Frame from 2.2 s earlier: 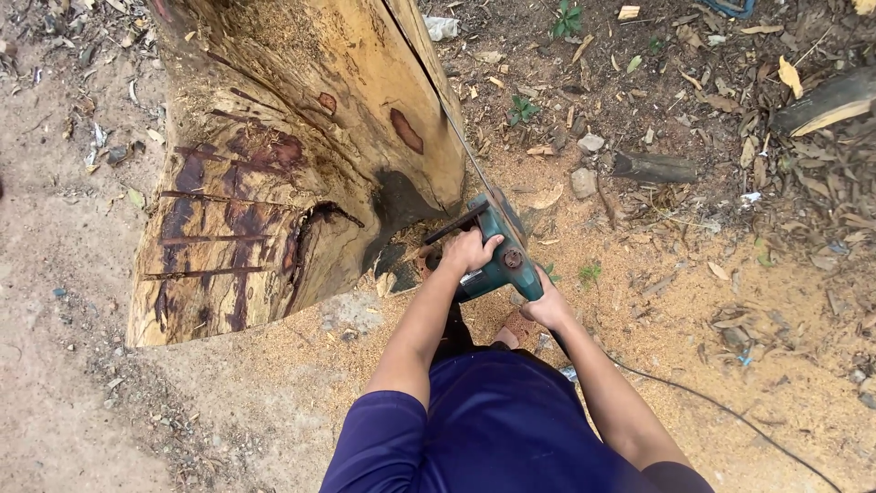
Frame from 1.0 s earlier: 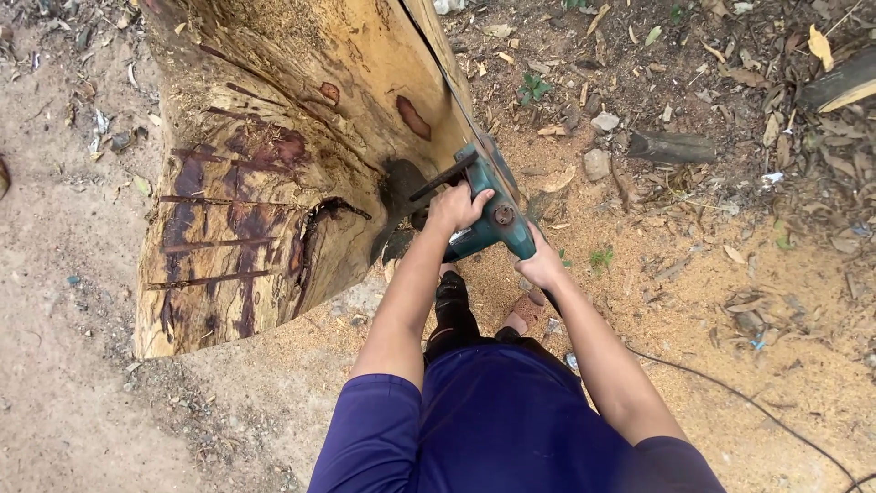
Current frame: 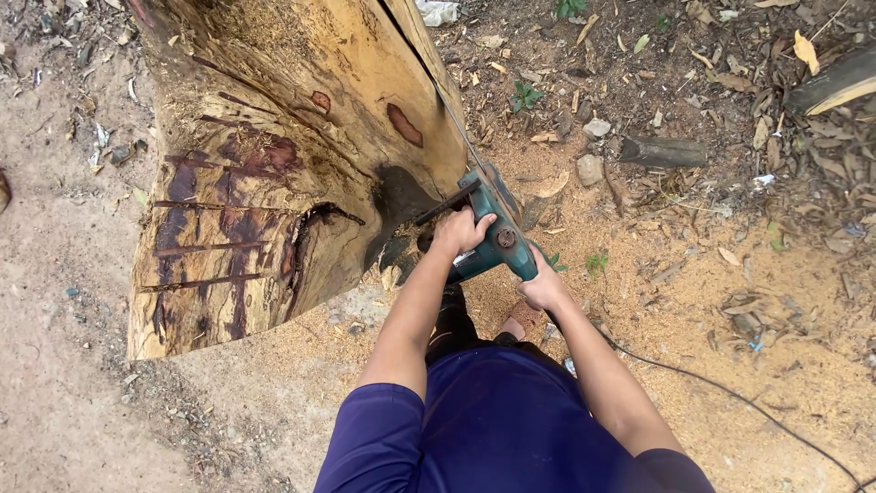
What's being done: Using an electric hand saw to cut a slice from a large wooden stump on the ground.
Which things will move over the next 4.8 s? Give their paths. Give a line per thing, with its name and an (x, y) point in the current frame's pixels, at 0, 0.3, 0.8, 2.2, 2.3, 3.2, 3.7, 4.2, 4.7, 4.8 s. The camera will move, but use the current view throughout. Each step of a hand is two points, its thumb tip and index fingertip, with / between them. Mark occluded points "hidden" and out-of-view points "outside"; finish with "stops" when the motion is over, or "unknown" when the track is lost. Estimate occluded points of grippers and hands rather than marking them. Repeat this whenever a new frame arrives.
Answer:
teal electric chainsaw: (497, 233) (500, 239) (506, 246) (477, 197) (478, 200) (508, 230) (508, 232) (505, 227) (508, 236) (509, 237)
left hand: (495, 213)/(471, 221) (498, 219)/(475, 227) (502, 227)/(481, 233) (474, 175)/(451, 184) (476, 179)/(453, 188) (505, 219)/(481, 223) (508, 226)/(486, 227) (504, 224)/(483, 221) (507, 235)/(486, 231) (509, 236)/(487, 231)
right hand: (510, 291)/(523, 243) (516, 293)/(529, 250) (522, 299)/(534, 256) (497, 249)/(508, 206) (499, 253)/(511, 210) (524, 278)/(532, 240) (525, 272)/(531, 238) (515, 261)/(520, 228) (516, 271)/(521, 237) (517, 272)/(522, 238)

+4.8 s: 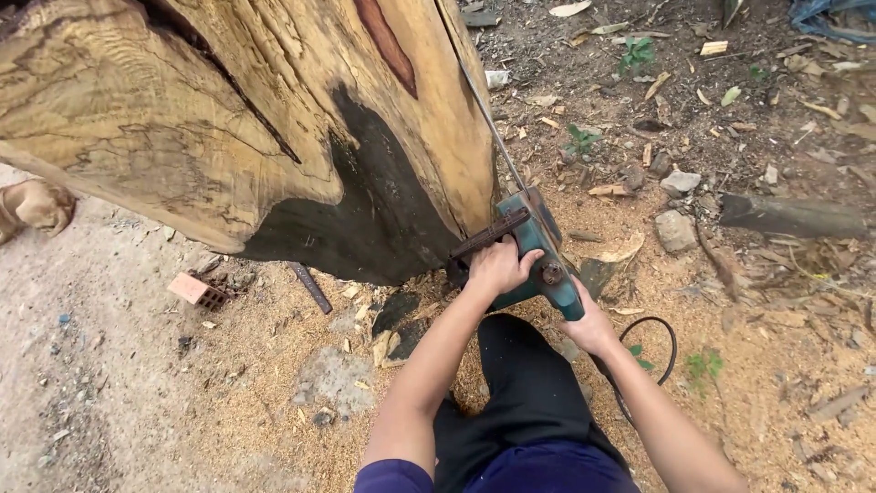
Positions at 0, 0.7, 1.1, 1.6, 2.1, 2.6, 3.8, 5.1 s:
teal electric chainsaw: (542, 262) (543, 274) (521, 236) (500, 205) (518, 236) (533, 258) (537, 271) (489, 195)
left hand: (540, 252)/(509, 252) (543, 265)/(514, 265) (524, 219)/(493, 222) (498, 183)/(468, 187) (519, 222)/(490, 224) (532, 248)/(503, 249) (477, 257)/(475, 263) (418, 180)/(419, 202)
right hand: (555, 323)/(565, 272) (559, 340)/(570, 289) (537, 300)/(547, 249) (517, 270)/(525, 219) (534, 295)/(542, 249) (547, 321)/(558, 272) (566, 342)/(576, 290) (531, 235)/(528, 216)

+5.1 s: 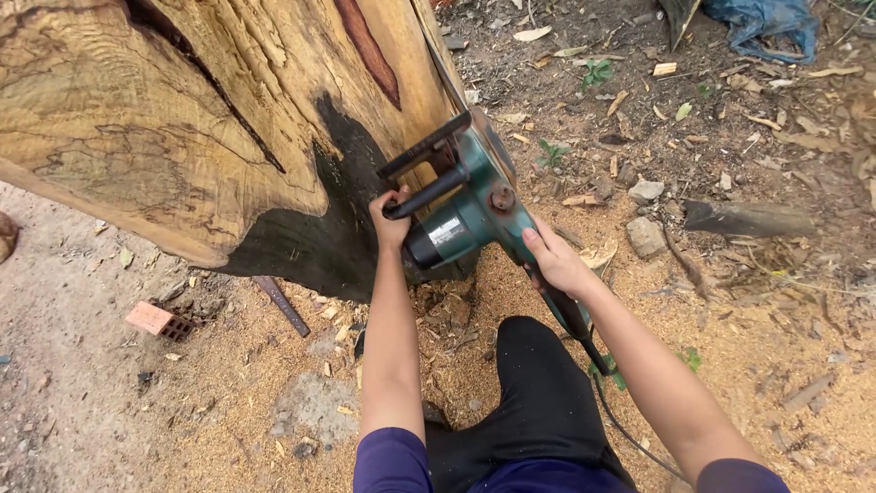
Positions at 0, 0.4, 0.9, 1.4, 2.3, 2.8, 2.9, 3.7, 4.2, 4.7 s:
teal electric chainsaw: (480, 193) (472, 181) (489, 208) (503, 229) (512, 244) (516, 250) (514, 249) (488, 206) (480, 192) (494, 215)
left hand: (406, 183)/(408, 205) (397, 174)/(400, 194) (415, 198)/(417, 219) (426, 214)/(432, 237) (441, 234)/(447, 251) (445, 241)/(450, 258) (443, 239)/(447, 255) (415, 196)/(415, 218) (403, 186)/(403, 206) (421, 206)/(421, 224)
right hand: (529, 228)/(522, 211) (517, 212)/(511, 198) (532, 241)/(526, 224) (545, 260)/(539, 241) (553, 276)/(549, 257) (557, 286)/(554, 268) (554, 282)/(552, 264) (531, 240)/(528, 222) (521, 223)/(519, 211) (537, 250)/(536, 234)

